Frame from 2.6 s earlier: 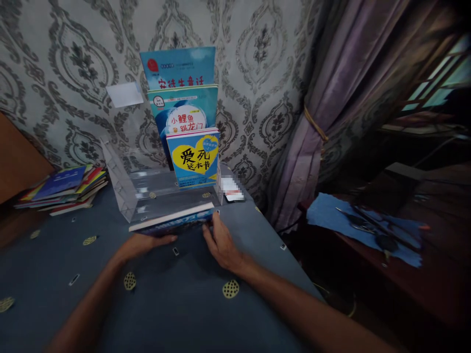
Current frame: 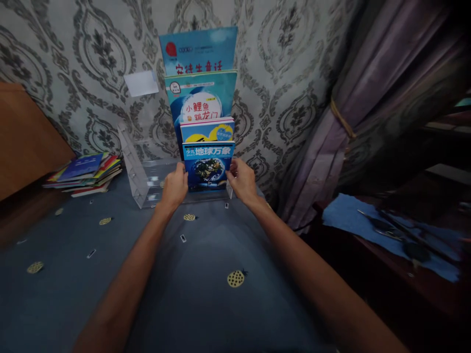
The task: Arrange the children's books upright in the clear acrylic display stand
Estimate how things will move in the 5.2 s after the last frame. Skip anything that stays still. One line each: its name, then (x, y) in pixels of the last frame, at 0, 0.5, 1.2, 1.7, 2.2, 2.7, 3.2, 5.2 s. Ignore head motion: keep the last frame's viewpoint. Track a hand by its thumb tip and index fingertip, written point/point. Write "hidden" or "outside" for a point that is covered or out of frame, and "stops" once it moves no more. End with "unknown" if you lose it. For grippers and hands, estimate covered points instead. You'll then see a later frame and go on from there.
blue Earth-cover children's book: (208, 167) (208, 172) (209, 173) (210, 172) (209, 173) (210, 173) (209, 174) (210, 179)
left hand: (185, 173)/(188, 170) (188, 175)/(187, 168) (189, 176)/(189, 169) (188, 176)/(189, 169) (189, 176)/(188, 171) (190, 172)/(187, 170) (189, 169)/(184, 164) (200, 251)/(194, 218)
right hand: (228, 172)/(226, 165) (228, 170)/(226, 163) (229, 169)/(225, 167) (230, 170)/(225, 166) (230, 170)/(225, 165) (232, 166)/(228, 162) (233, 163)/(230, 159) (245, 153)/(238, 147)

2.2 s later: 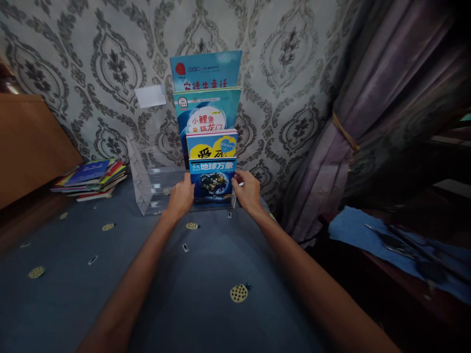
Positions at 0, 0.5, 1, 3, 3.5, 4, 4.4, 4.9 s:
left hand: (192, 185)/(192, 179) (193, 180)/(190, 179) (193, 177)/(188, 172) (203, 262)/(197, 228) outside/(165, 300) unknown
right hand: (234, 179)/(229, 174) (235, 175)/(231, 172) (236, 173)/(233, 169) (248, 164)/(241, 158) (242, 161)/(232, 156) (154, 254)/(147, 256) (146, 282)/(142, 284) (148, 283)/(144, 286)

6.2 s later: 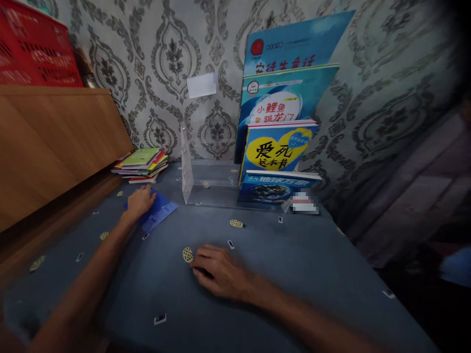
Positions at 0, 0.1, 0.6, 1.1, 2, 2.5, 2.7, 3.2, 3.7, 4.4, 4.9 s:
thin dark blue booklet: (153, 210) (153, 209) (157, 219) (175, 235) (276, 262) (269, 261) (266, 260) (266, 259) (268, 261) (271, 261) (274, 265)
left hand: (157, 193)/(153, 193) (152, 194)/(145, 191) (157, 202)/(147, 200) (172, 219)/(163, 214) (232, 245)/(235, 244) (232, 247)/(239, 239) (231, 247)/(238, 238) (232, 248)/(236, 238) (245, 266)/(250, 252) (257, 289)/(268, 278) (238, 259)/(254, 260)
right hand: (195, 271)/(191, 274) (194, 271)/(191, 274) (197, 265)/(192, 268) (211, 266)/(207, 266) (235, 275)/(233, 274) (244, 263)/(241, 242) (255, 260)/(255, 239) (270, 261)/(269, 241) (270, 262)/(266, 242) (320, 316)/(296, 295) (230, 324)/(218, 297)

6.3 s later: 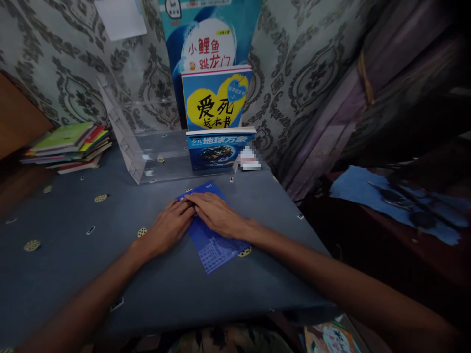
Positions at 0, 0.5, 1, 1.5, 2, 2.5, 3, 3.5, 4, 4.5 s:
thin dark blue booklet: (213, 227) (215, 226) (214, 224) (216, 215) (219, 193) (215, 144) (213, 124) (215, 128) (214, 139) (215, 146)
left hand: (194, 218)/(202, 211) (189, 206)/(185, 198) (193, 195)/(181, 193) (191, 189)/(188, 186) (201, 190)/(199, 190) (199, 147)/(199, 146) (190, 127)/(194, 128) (191, 135)/(196, 137) (188, 141)/(192, 142) (187, 144)/(191, 144)
right hand: (197, 208)/(183, 199) (211, 200)/(205, 191) (212, 199)/(210, 182) (219, 186)/(222, 190) (234, 170)/(230, 176) (237, 139)/(240, 144) (236, 118)/(237, 121) (242, 121)/(238, 125) (244, 133)/(237, 135) (242, 142)/(238, 147)

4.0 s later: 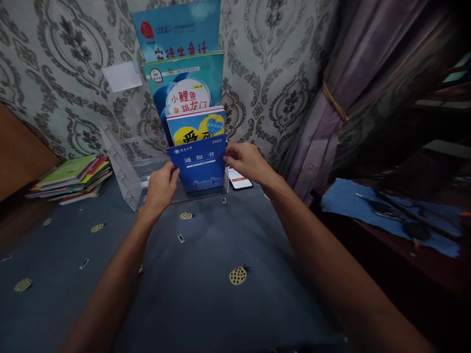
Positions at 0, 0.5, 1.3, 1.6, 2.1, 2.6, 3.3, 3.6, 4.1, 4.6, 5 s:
thin dark blue booklet: (200, 167) (202, 172) (203, 173) (203, 173) stops
left hand: (177, 170)/(181, 170) (177, 171)/(181, 171) (178, 173)/(179, 173) (180, 174)/(179, 174) (180, 175)/(181, 174) (180, 178)/(180, 177) (184, 182)/(181, 180) (182, 186)/(180, 180) (150, 182)/(151, 181) (85, 183)/(91, 183) (69, 177)/(67, 179)
right hand: (226, 159)/(221, 161) (226, 167)/(224, 171) (227, 165)/(226, 167) (227, 165)/(227, 168) (230, 167)/(227, 169) (231, 168)/(230, 172) (236, 169)/(231, 168) (245, 134)/(236, 140) (153, 264)/(160, 267) (160, 270)/(164, 275) (165, 268)/(165, 275)

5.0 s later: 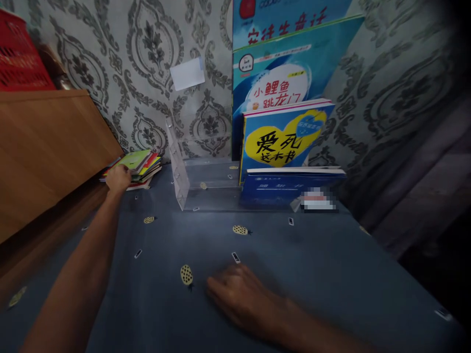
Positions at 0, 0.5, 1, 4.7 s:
thin lime green book: (133, 160) (137, 159) (136, 160) (144, 232)
left hand: (131, 169)/(129, 170) (137, 170)/(135, 171) (139, 171)/(139, 172) (138, 208)/(135, 206)
right hand: (217, 291)/(217, 299) (220, 289)/(219, 302) (218, 288)/(219, 300) (208, 297)/(211, 295)

